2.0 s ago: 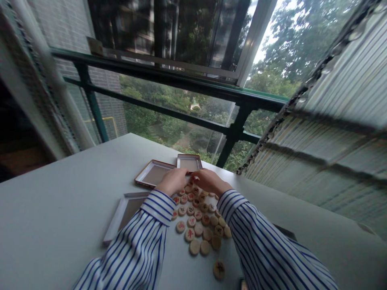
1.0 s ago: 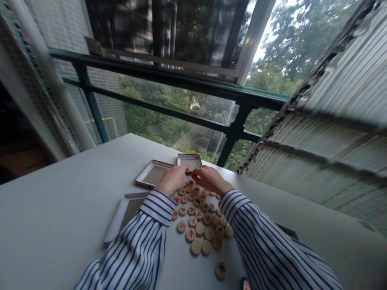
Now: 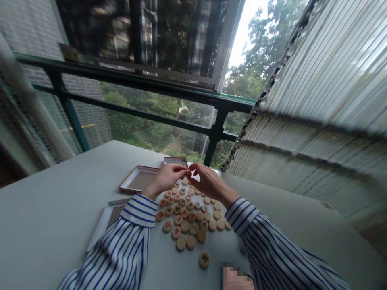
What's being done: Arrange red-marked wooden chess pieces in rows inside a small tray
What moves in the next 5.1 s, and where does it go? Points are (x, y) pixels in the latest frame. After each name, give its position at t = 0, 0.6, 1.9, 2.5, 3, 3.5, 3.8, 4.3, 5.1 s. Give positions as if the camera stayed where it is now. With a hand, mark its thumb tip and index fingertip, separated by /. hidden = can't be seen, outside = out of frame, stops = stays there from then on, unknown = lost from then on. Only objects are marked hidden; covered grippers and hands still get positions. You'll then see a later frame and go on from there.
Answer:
round wooden chess piece with red marking: (189, 173) (207, 180) (259, 199) (263, 202) (264, 204) stops
left hand: (189, 171)/(191, 173) (208, 177)/(207, 177) (261, 197)/(261, 197) (264, 200)/(264, 200) (265, 203)/(264, 204) (266, 208)/(259, 204) (266, 207)/(257, 205) (265, 204)/(261, 205) (266, 207)/(262, 207)
right hand: (191, 178)/(190, 172) (218, 191)/(216, 181) (272, 204)/(265, 197) (270, 208)/(261, 203) (269, 207)/(262, 203) (269, 207)/(260, 203) (268, 208)/(261, 205) (266, 211)/(260, 205) (268, 216)/(261, 206)

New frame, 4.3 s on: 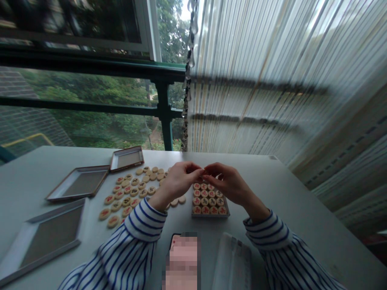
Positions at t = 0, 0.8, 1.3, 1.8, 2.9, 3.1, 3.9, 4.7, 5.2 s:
round wooden chess piece with red marking: (204, 173) (204, 174) (205, 175) (211, 175) (219, 183) (219, 183) stops
left hand: (205, 171)/(204, 173) (206, 173)/(206, 174) (206, 173)/(206, 176) (201, 176)/(201, 173) (199, 212)/(202, 181) stops
right hand: (205, 177)/(203, 173) (208, 181)/(202, 174) (208, 181)/(203, 175) (212, 179)/(208, 176) (219, 185)/(218, 186) stops

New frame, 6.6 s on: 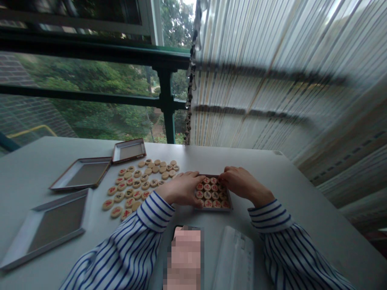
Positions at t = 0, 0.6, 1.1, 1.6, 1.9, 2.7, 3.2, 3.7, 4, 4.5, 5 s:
left hand: (203, 207)/(206, 178) (202, 208)/(207, 178) (203, 207)/(207, 178) (203, 207)/(207, 178) (203, 207)/(206, 177) (203, 207)/(206, 177) (203, 206)/(207, 177) (202, 199)/(206, 173) (192, 161)/(193, 158) (161, 169)/(161, 168) (148, 201)/(151, 198)
right hand: (223, 180)/(222, 182) (229, 174)/(225, 172) (224, 180)/(222, 182) (222, 180)/(220, 180) (223, 181)/(220, 181) (226, 180)/(222, 180) (225, 180)/(222, 180) (227, 174)/(224, 173) (228, 161)/(226, 161) (224, 164)/(216, 158) (215, 174)/(207, 166)

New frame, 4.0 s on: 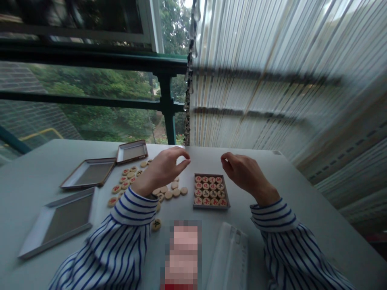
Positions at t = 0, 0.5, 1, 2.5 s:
left hand: (190, 161)/(191, 158) (161, 168)/(161, 167) (149, 198)/(152, 196) (156, 231)/(164, 216)
right hand: (225, 161)/(224, 161) (220, 164)/(213, 158) (211, 173)/(204, 165) (171, 217)/(168, 217)

